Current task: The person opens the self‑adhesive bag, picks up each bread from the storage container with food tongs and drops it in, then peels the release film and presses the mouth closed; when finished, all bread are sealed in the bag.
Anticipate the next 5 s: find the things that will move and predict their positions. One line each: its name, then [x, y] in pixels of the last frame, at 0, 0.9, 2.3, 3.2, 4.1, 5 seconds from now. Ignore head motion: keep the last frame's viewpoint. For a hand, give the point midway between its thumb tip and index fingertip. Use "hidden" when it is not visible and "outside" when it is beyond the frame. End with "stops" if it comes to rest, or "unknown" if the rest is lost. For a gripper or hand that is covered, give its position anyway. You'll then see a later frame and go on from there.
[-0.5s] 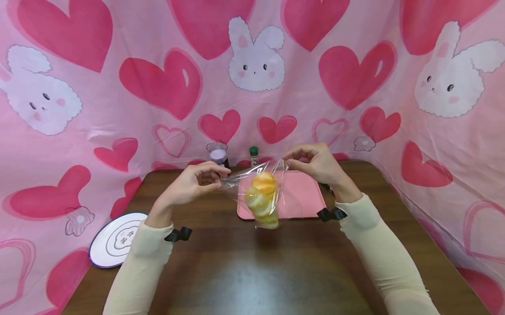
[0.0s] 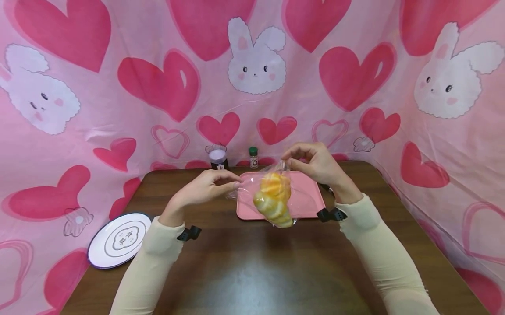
clear plastic bag with bread inside: [272, 197] [271, 206] [273, 198] [265, 195] [228, 208] [206, 215]
left hand: [239, 186] [272, 180] [239, 199] [226, 185] [201, 181] [189, 183]
right hand: [285, 163] [278, 174] [283, 163] [292, 159] [264, 186] [272, 185]

